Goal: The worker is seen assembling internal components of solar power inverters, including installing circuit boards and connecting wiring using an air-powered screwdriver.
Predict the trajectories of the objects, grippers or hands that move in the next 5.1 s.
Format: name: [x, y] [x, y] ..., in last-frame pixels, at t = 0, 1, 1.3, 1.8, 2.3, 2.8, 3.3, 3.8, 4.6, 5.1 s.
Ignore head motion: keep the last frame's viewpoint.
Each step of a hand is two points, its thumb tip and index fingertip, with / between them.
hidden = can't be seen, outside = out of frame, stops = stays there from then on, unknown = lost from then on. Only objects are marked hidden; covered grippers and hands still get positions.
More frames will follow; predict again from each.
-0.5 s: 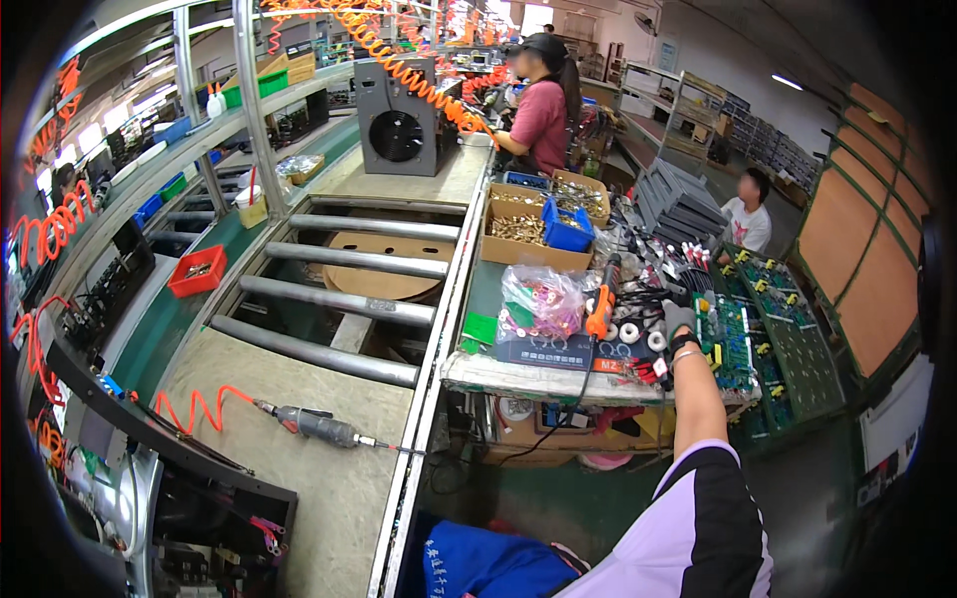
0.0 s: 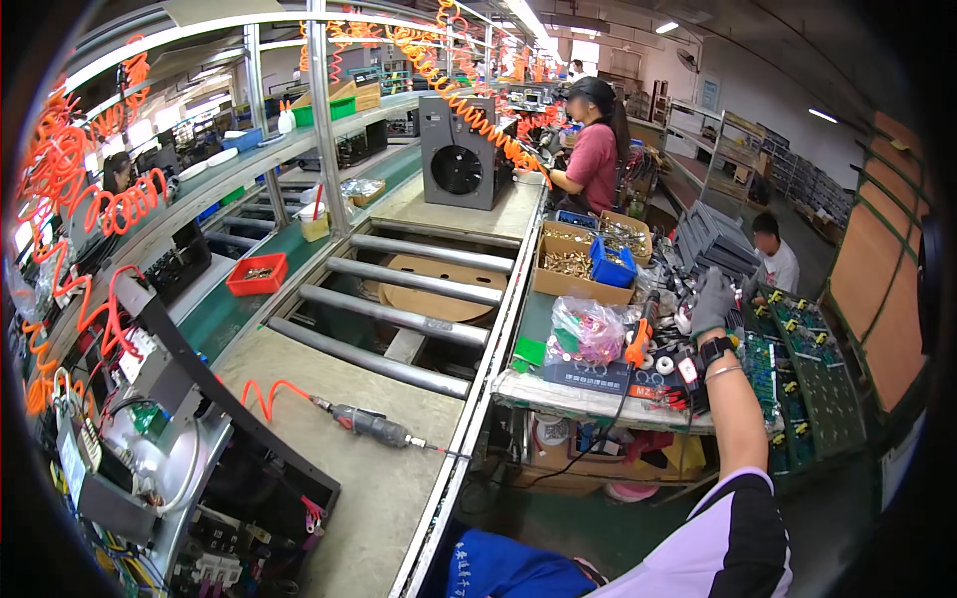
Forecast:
black cable with round metal switch: hidden [324, 562] [305, 542] [305, 558] outside outside outside hidden outside [320, 596]
left hand: outside outside/[324, 584] outside/[324, 593] outside outside outside outside unknown
right hand: [712, 271]/[704, 280] [304, 560]/[300, 564] [334, 595]/[314, 567] outside outside outside outside outside [289, 595]/[272, 582] [128, 537]/[122, 532]

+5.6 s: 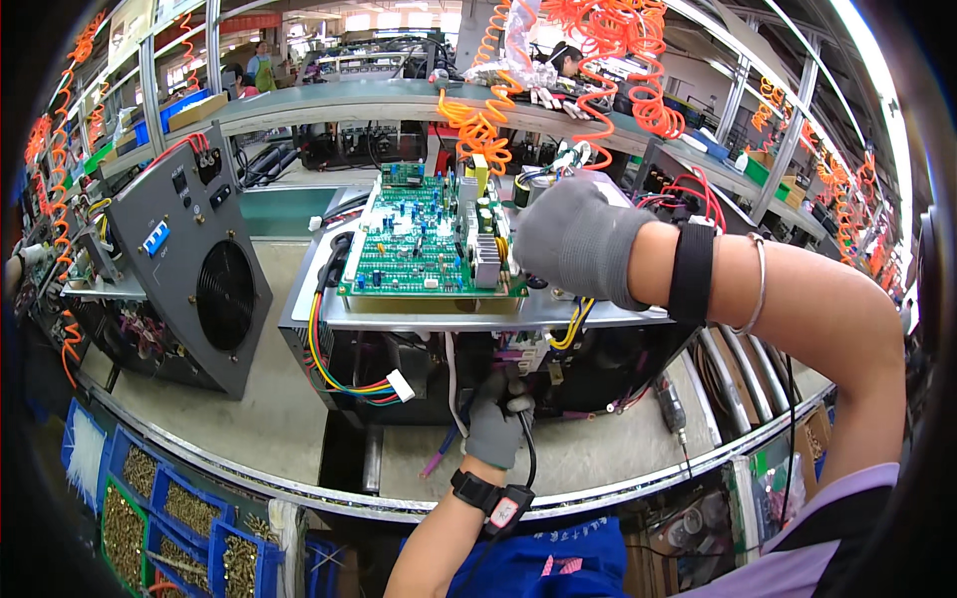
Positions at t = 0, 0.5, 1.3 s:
right hand: [564, 257]/[563, 250] [572, 222]/[566, 219] [609, 337]/[611, 318]

